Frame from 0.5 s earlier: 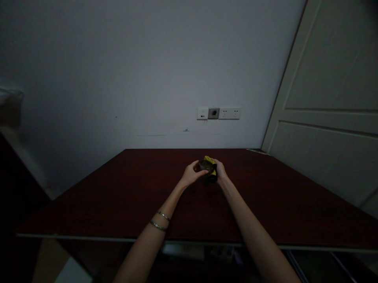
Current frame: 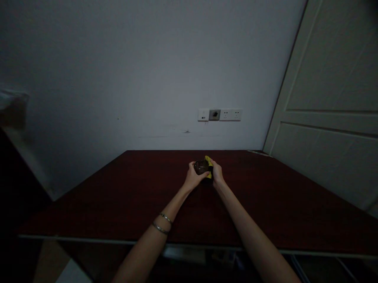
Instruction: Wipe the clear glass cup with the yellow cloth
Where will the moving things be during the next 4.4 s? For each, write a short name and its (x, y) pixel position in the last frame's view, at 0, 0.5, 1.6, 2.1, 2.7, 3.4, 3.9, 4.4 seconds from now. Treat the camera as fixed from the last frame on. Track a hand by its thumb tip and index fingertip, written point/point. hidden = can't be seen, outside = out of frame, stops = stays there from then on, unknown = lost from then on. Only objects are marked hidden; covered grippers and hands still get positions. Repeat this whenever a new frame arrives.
left hand: (208, 173)/(197, 162) (209, 177)/(203, 163) (209, 178)/(205, 165) (208, 176)/(197, 162) (207, 176)/(201, 165) (204, 171)/(194, 163) (207, 182)/(205, 167) (205, 175)/(197, 163)
right hand: (210, 160)/(207, 159) (211, 161)/(208, 162) (212, 162)/(208, 163) (209, 162)/(205, 162) (210, 162)/(207, 162) (208, 160)/(205, 161) (205, 166)/(202, 163) (207, 165)/(205, 163)

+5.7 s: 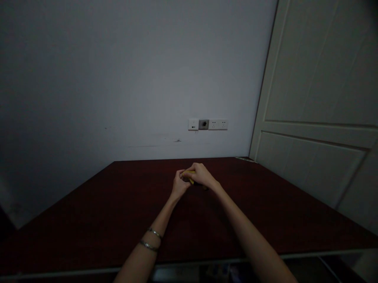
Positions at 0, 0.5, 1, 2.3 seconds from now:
yellow and grey cloth: (191, 176) (203, 179) (195, 171) (184, 198)
left hand: (195, 182)/(186, 172) (199, 185)/(190, 172) (199, 186)/(193, 173) (187, 173)/(183, 167)
right hand: (186, 174)/(185, 173) (199, 178)/(197, 177) (193, 169)/(190, 168) (182, 199)/(176, 193)

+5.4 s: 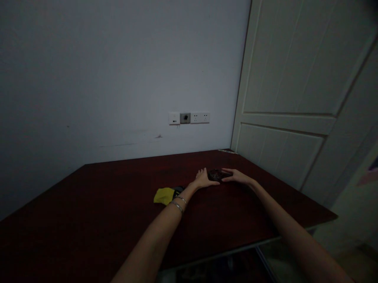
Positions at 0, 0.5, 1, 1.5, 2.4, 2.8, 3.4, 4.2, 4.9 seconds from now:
right hand: (223, 180)/(219, 168) (208, 156)/(205, 154) (181, 176)/(178, 171) (181, 179)/(177, 175) (184, 178)/(178, 174) (184, 179)/(178, 174) (187, 169)/(181, 162) (222, 180)/(222, 164) (218, 184)/(223, 165)

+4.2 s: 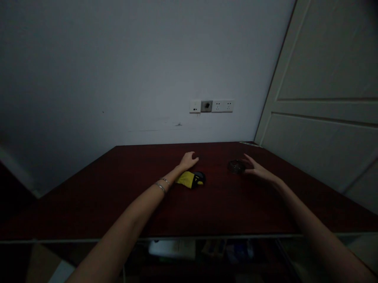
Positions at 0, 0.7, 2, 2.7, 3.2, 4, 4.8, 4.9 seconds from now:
clear glass cup: (236, 167) (237, 166) (203, 154) (151, 164) (147, 168) stops
left hand: (198, 158)/(194, 153) (236, 171)/(227, 164) unknown
right hand: (243, 170)/(244, 154) (238, 173)/(244, 156) (201, 160)/(212, 143) (151, 172)/(160, 152) (147, 176)/(157, 155) (147, 178)/(158, 157) (192, 166)/(189, 160) (197, 173)/(191, 163)

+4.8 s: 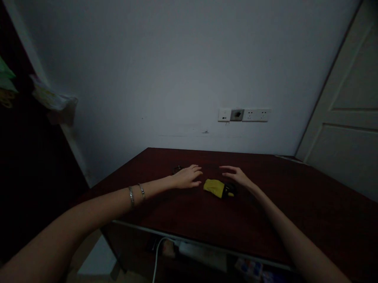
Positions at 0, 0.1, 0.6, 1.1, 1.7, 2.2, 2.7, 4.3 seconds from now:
yellow and grey cloth: (219, 189) (219, 189) (224, 188) (224, 185) (205, 192) (201, 189) (183, 180) (179, 175)
left hand: (200, 183)/(203, 175) (210, 192)/(213, 183) (220, 198)/(218, 190) (214, 184)/(214, 186) (185, 182)/(182, 182) (179, 191)/(178, 190) (167, 186)/(166, 182) (167, 170)/(168, 171)
right hand: (223, 174)/(219, 168) (228, 182)/(221, 171) (231, 193)/(223, 176) (228, 190)/(223, 173) (221, 199)/(214, 183) (217, 189)/(209, 177) (201, 176)/(195, 172) (191, 164)/(187, 164)

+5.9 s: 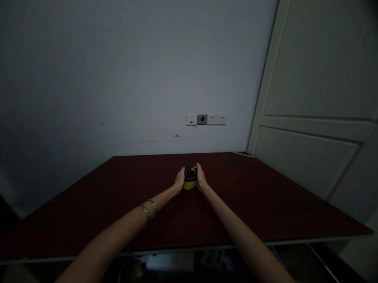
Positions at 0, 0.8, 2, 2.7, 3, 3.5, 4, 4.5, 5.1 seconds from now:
clear glass cup: (190, 172) (195, 175) (191, 178) (191, 178) (191, 178) (191, 178) (190, 176) (188, 178) (189, 180)
yellow and grey cloth: (190, 182) (194, 184) (189, 183) (195, 171) (194, 166) (206, 163) (196, 176) stops
left hand: (184, 167)/(188, 171) (188, 169)/(190, 172) (174, 168)/(176, 166) (192, 171)/(191, 162) (190, 163)/(192, 159) (191, 175)/(186, 163) (196, 187)/(190, 171) (195, 187)/(192, 175) (196, 188)/(192, 176)
right hand: (198, 164)/(192, 167) (200, 167)/(193, 171) (197, 188)/(196, 184) (194, 163)/(197, 162) (193, 163)/(201, 150) (206, 163)/(206, 157) (202, 178)/(191, 174) (195, 180)/(191, 181) (199, 182)/(194, 181)

